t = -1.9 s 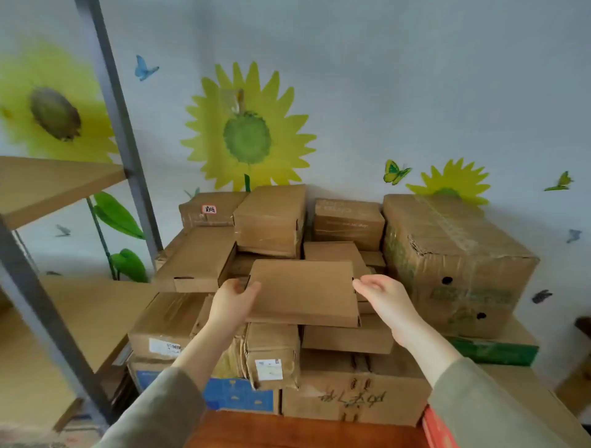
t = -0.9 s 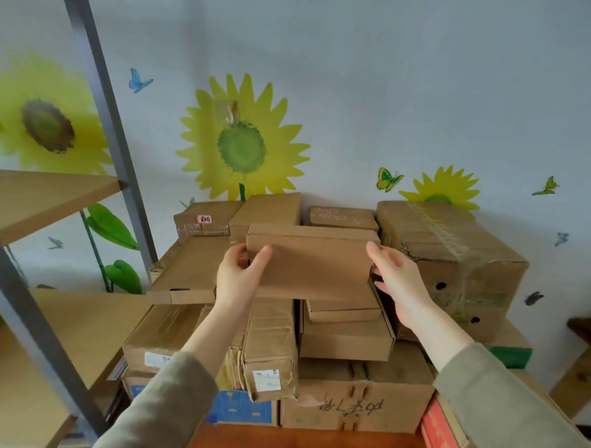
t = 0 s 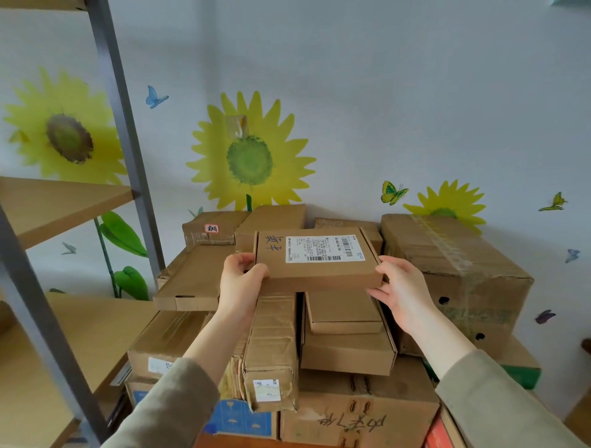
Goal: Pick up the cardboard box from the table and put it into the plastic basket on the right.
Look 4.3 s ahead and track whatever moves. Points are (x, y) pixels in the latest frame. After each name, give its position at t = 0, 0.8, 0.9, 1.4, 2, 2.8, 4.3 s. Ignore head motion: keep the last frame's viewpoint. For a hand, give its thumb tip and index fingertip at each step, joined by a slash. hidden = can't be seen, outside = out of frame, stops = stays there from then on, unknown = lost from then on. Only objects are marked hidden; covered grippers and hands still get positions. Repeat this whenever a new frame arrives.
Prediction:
flat cardboard box with label and large handwriting: (317, 259) (325, 307) (326, 317) (324, 313) (328, 300) (438, 413) hidden
left hand: (263, 268)/(254, 253) (269, 264)/(262, 262) (281, 272)/(283, 270) (288, 297)/(298, 277) (288, 292)/(292, 283) (380, 404)/(390, 378) unknown
right hand: (376, 269)/(375, 256) (385, 263)/(378, 253) (378, 265)/(374, 255) (382, 263)/(377, 262) (373, 291)/(371, 278) outside/(524, 434) unknown

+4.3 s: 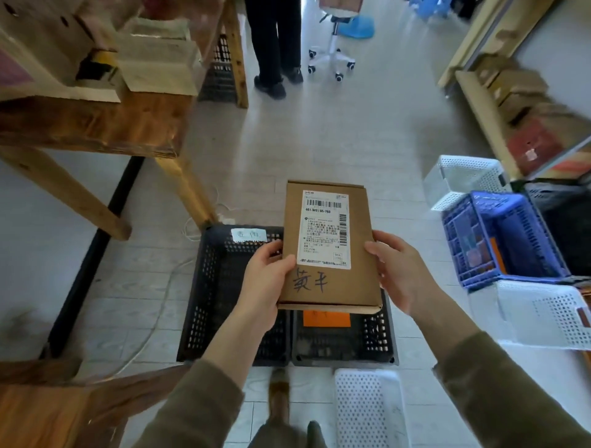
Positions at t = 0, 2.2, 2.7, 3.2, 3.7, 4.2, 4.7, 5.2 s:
flat cardboard box with label and large handwriting: (329, 247) (307, 284) (310, 282) (314, 280) (314, 280) (314, 280) (314, 280) hidden
right hand: (366, 244)/(364, 230) (324, 292)/(323, 288) (327, 290)/(325, 287) (339, 269)/(340, 269) (327, 249)/(330, 250) (285, 290)/(294, 265) unknown

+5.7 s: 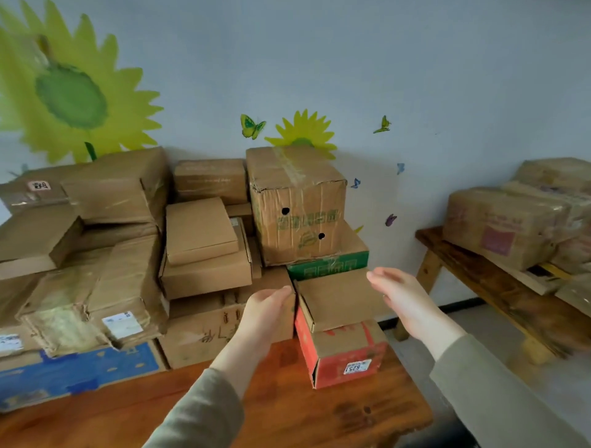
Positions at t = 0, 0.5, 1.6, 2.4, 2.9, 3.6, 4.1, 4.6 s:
flat cardboard box with label and front slot: (340, 298) (343, 298) (330, 281) (200, 275) (190, 244) (183, 203) (192, 215) (189, 216)
left hand: (289, 285)/(284, 288) (315, 303)/(315, 309) (299, 303)/(297, 298) (102, 327)/(114, 311) (87, 300)/(84, 270) (14, 183)/(77, 207) (68, 214)/(86, 221) (94, 240)/(100, 235)
right hand: (365, 270)/(370, 265) (384, 276)/(387, 273) (379, 274)/(378, 270) (252, 277)/(264, 261) (242, 256)/(255, 229) (220, 209)/(249, 199) (232, 187)/(239, 194) (242, 210)/(238, 196)

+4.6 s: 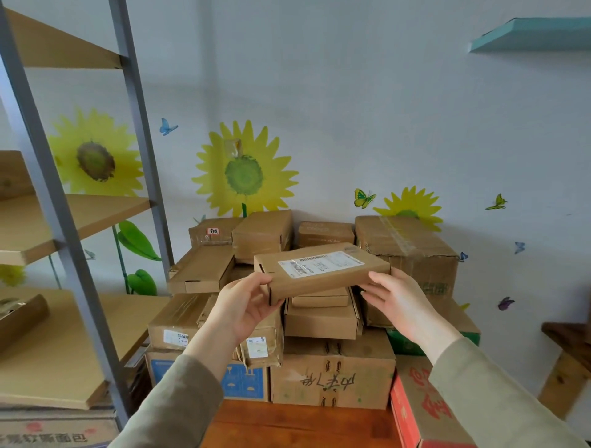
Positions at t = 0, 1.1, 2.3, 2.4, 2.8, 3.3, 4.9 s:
flat cardboard box with label and front slot: (321, 271) (319, 290) (349, 309) (359, 315) (467, 399) outside hidden
left hand: (274, 280)/(275, 277) (283, 296)/(276, 280) (316, 321)/(309, 308) (326, 324)/(319, 311) (419, 390)/(413, 370) outside outside
right hand: (369, 274)/(366, 261) (358, 274)/(348, 272) (387, 323)/(389, 301) (400, 331)/(403, 308) (524, 447)/(536, 425) outside unknown

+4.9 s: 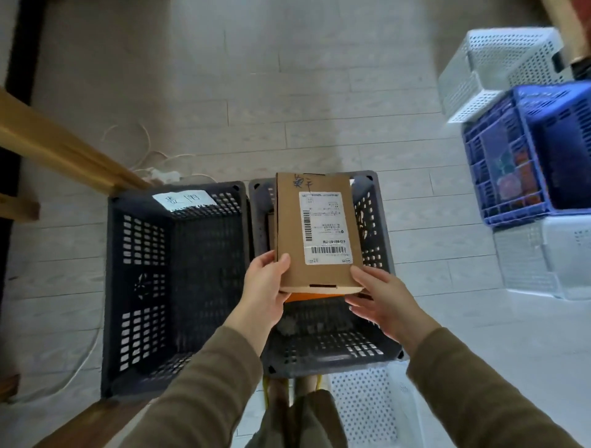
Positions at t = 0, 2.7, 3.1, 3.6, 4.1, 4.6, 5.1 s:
flat cardboard box with label and front slot: (318, 234) (289, 239) (290, 241) (290, 241) (290, 241) hidden hidden
left hand: (287, 258)/(282, 252) (294, 256)/(295, 261) (288, 243)/(284, 246) (177, 270)/(186, 257) unknown
right hand: (349, 269)/(350, 267) (317, 253)/(315, 248) (314, 237)/(308, 235) (253, 241)/(257, 231) unknown

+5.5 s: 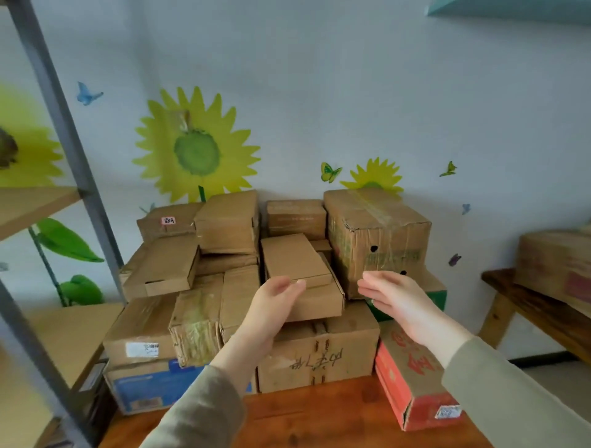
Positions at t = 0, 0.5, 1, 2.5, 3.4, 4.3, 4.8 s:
small flat cardboard box with label: (295, 260) (295, 260) (295, 262) (299, 176) (299, 197) (274, 203) (287, 202)
left hand: (302, 277)/(291, 273) (283, 260)/(267, 266) (279, 257)/(262, 265) (315, 207)/(311, 190) (281, 212)/(271, 210) (245, 202)/(235, 209) (259, 201)/(256, 210)
right hand: (361, 273)/(358, 271) (341, 256)/(339, 254) (319, 254)/(321, 252) (291, 187)/(290, 195) (324, 194)/(317, 196) (334, 187)/(317, 201) (295, 203)/(294, 208)

